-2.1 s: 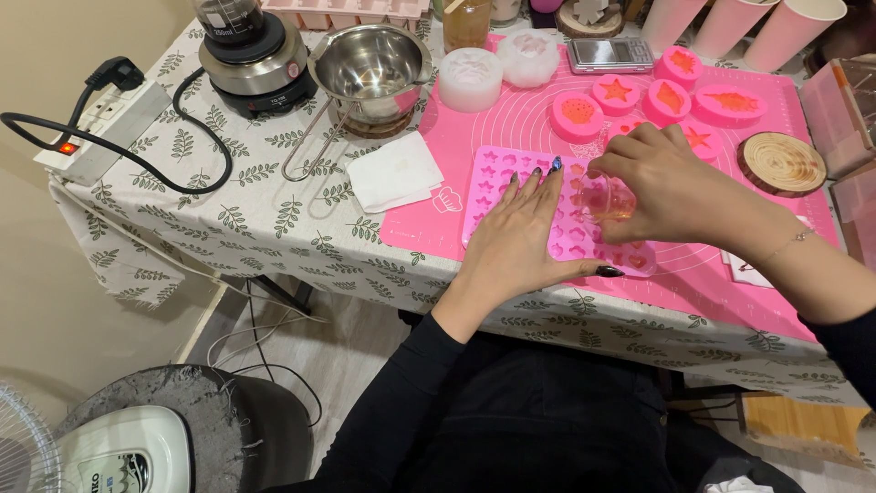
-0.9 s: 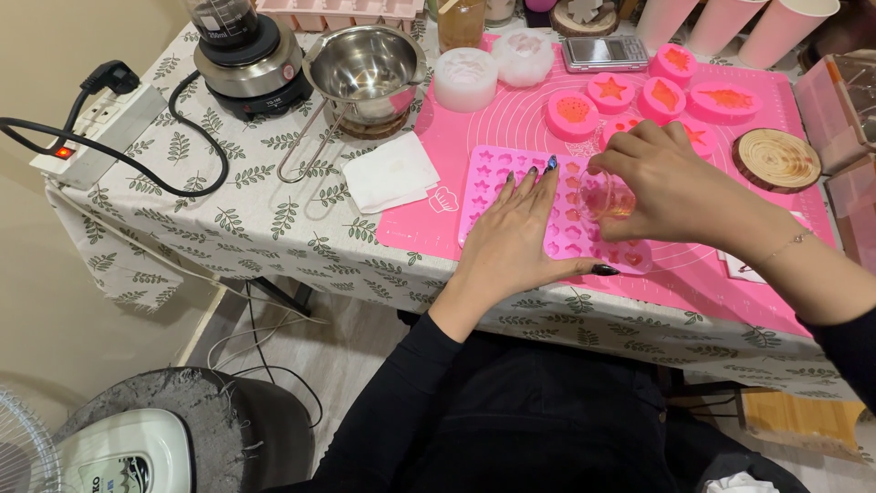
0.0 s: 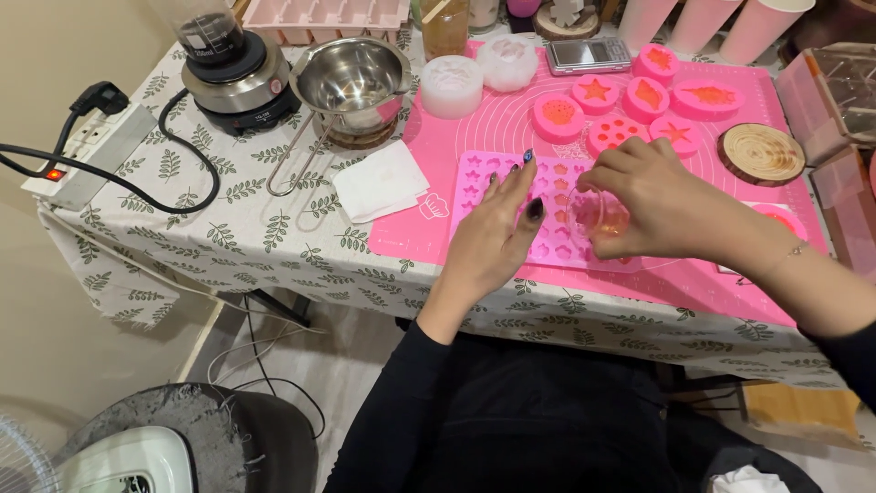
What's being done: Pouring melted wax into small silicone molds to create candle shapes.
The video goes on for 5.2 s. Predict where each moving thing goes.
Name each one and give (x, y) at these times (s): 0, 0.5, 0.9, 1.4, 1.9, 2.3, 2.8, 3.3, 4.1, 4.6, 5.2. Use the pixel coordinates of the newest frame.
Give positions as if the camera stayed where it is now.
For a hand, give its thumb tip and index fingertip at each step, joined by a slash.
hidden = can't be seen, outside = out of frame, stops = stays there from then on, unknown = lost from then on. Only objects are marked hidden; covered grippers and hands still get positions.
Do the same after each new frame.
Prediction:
small clear glass beaker: (601, 215) (599, 216) (599, 213) (596, 214) (597, 211) (602, 214) (590, 232) (594, 230) (621, 225) (619, 235) (612, 239)
right hand: (596, 248)/(582, 184) (596, 252)/(576, 182) (596, 247)/(579, 179) (595, 244)/(578, 178) (598, 243)/(583, 176) (594, 247)/(583, 182) (590, 262)/(573, 198) (592, 261)/(575, 193) (615, 259)/(609, 195) (614, 269)/(599, 204) (610, 275)/(595, 201)

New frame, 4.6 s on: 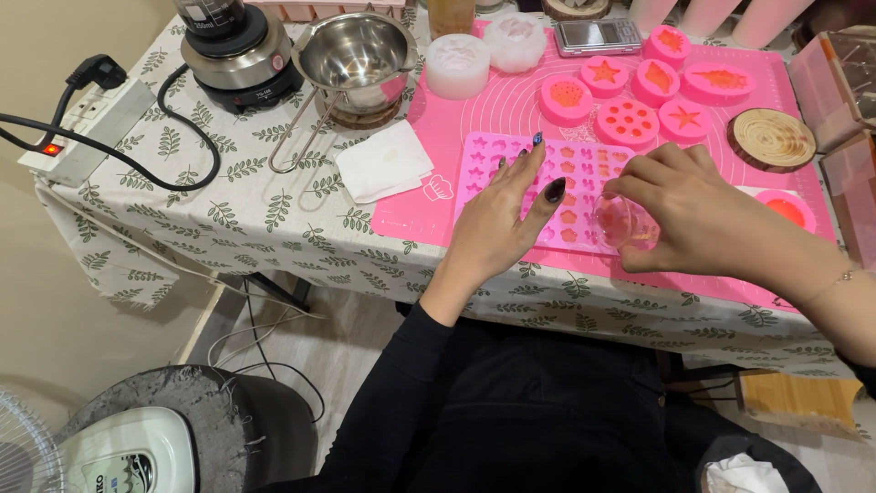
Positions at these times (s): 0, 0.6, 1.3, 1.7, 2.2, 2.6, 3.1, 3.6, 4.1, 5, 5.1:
small clear glass beaker: (626, 222) (618, 226) (625, 219) (628, 203) (622, 204) (617, 207) (618, 207) (622, 203) (630, 188) (614, 191) (614, 190)
right hand: (620, 256)/(606, 190) (616, 263)/(602, 187) (619, 254)/(608, 185) (622, 240)/(615, 173) (617, 239)/(604, 169) (613, 243)/(600, 172) (613, 243)/(601, 170) (615, 239)/(605, 169) (628, 225)/(622, 158) (613, 219)/(607, 158) (613, 219)/(607, 158)

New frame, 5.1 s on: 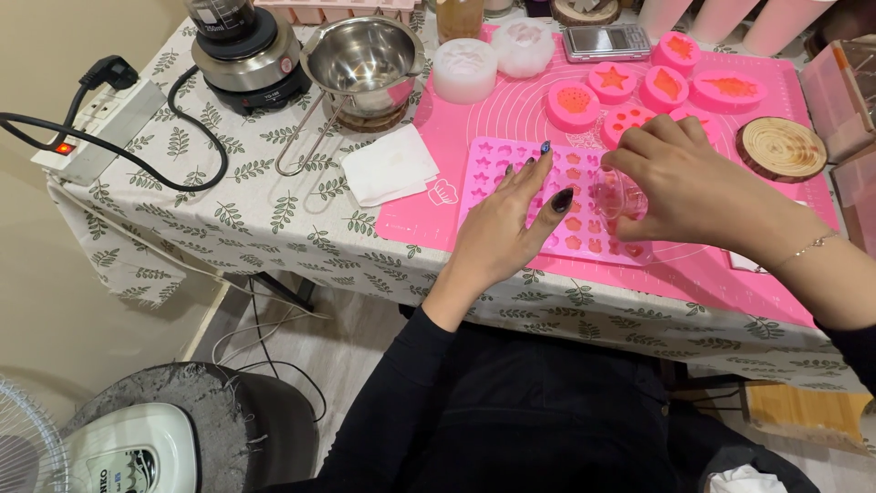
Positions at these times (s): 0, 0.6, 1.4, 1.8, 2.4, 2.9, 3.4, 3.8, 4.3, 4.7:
small clear glass beaker: (620, 196) (621, 197) (622, 198) (618, 196) (622, 178) stops
right hand: (619, 225)/(614, 163) (619, 226)/(615, 164) (624, 228)/(608, 160) (621, 229)/(604, 158) (625, 211)/(612, 144) (632, 213)/(594, 144) (635, 210)/(590, 144) (635, 212)/(587, 149) (639, 203)/(587, 144) (639, 204)/(587, 143)

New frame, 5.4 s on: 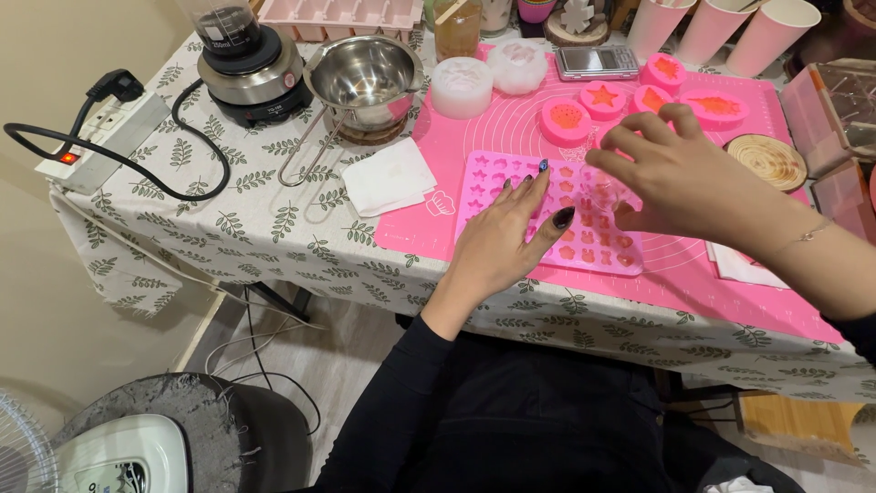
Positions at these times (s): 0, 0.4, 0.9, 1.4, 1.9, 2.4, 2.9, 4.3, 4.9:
small clear glass beaker: (610, 189) (628, 189) (708, 172) (725, 190) (745, 187) outside (843, 207) (777, 260) (822, 261)
white paper tissue: (387, 177) (387, 177) (387, 177) (401, 179) (380, 164) (756, 196) (753, 196) (740, 240) (743, 261)
left hand: (569, 221)/(543, 170) (559, 213)/(543, 161) (389, 204)/(337, 189) (384, 199)/(364, 198) (400, 199)/(384, 183) (716, 201)/(744, 179) (741, 236)/(757, 208) (711, 245)/(708, 235) (733, 260)/(711, 265)
right hand: (624, 218)/(591, 156) (623, 213)/(625, 154) (727, 166)/(711, 136) (765, 188)/(745, 175) (785, 184)/(758, 175) outside (796, 229)/(862, 173) (745, 278)/(793, 216) (798, 302)/(813, 224)

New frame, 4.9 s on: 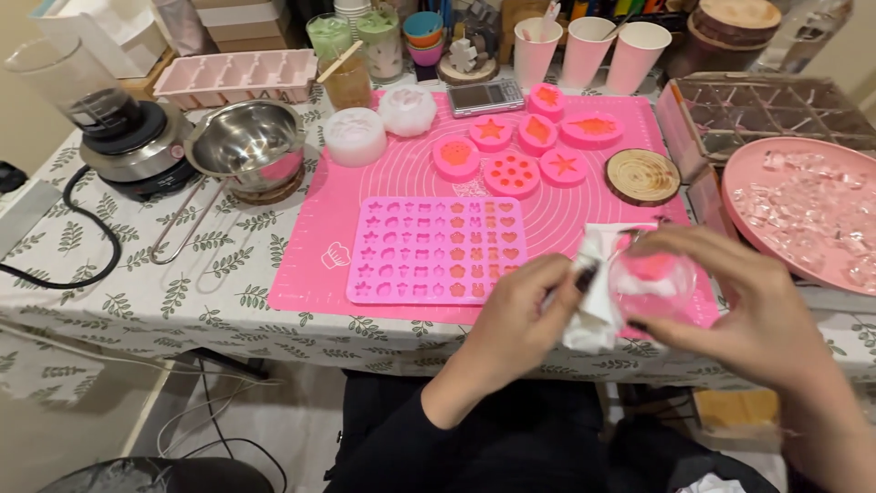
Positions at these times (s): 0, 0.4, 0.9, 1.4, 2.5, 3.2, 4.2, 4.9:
small clear glass beaker: (652, 283) (670, 260) (661, 263) (643, 244) (591, 251) (602, 241) (602, 241) (593, 244)
white paper tissue: (594, 290) (598, 234) (624, 261) (606, 261) (514, 286) (619, 337) (674, 344) (671, 339)
left hand: (581, 292)/(569, 297) (570, 254)/(573, 235) (612, 279)/(596, 231) (588, 279)/(612, 275) (426, 271)/(513, 256) (598, 338)/(609, 321) (618, 323)/(588, 266) (614, 274)/(572, 212)
right hand: (646, 322)/(643, 248) (681, 271)/(672, 220) (672, 263)/(646, 228) (619, 268)/(667, 204) (585, 277)/(629, 219) (642, 342)/(634, 304) (691, 360)/(678, 347) (695, 351)/(681, 334)

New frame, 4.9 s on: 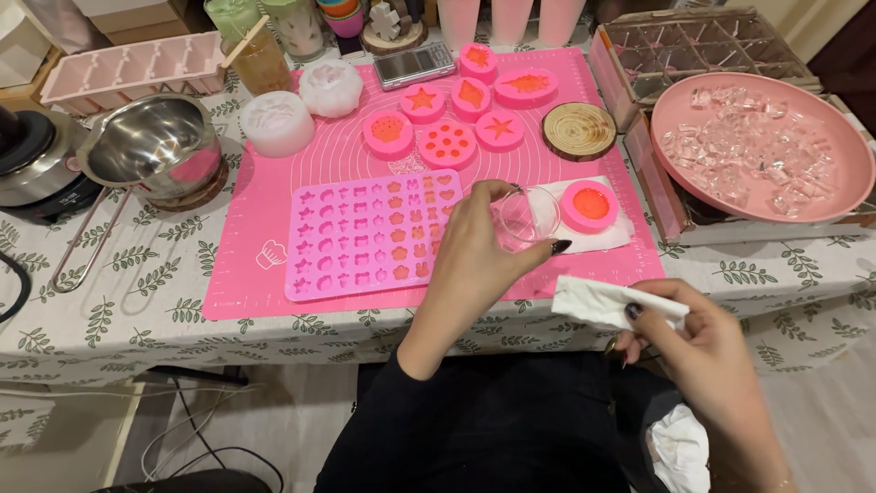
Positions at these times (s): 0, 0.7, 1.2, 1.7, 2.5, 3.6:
small clear glass beaker: (524, 220) (545, 246) (550, 246) (549, 244) (518, 246) hidden
white paper tissue: (616, 304) (550, 240) (561, 236) (568, 240) (602, 229) (539, 238)
left hand: (549, 249)/(503, 188) (549, 274)/(535, 207) (557, 272)/(544, 212) (563, 270)/(544, 207) (561, 275)/(492, 190) (547, 278)/(549, 242)
right hand: (637, 314)/(625, 297) (566, 270)/(553, 252) (563, 275)/(566, 284) (584, 250)/(565, 253) (651, 246)/(626, 234) (599, 273)/(588, 248)

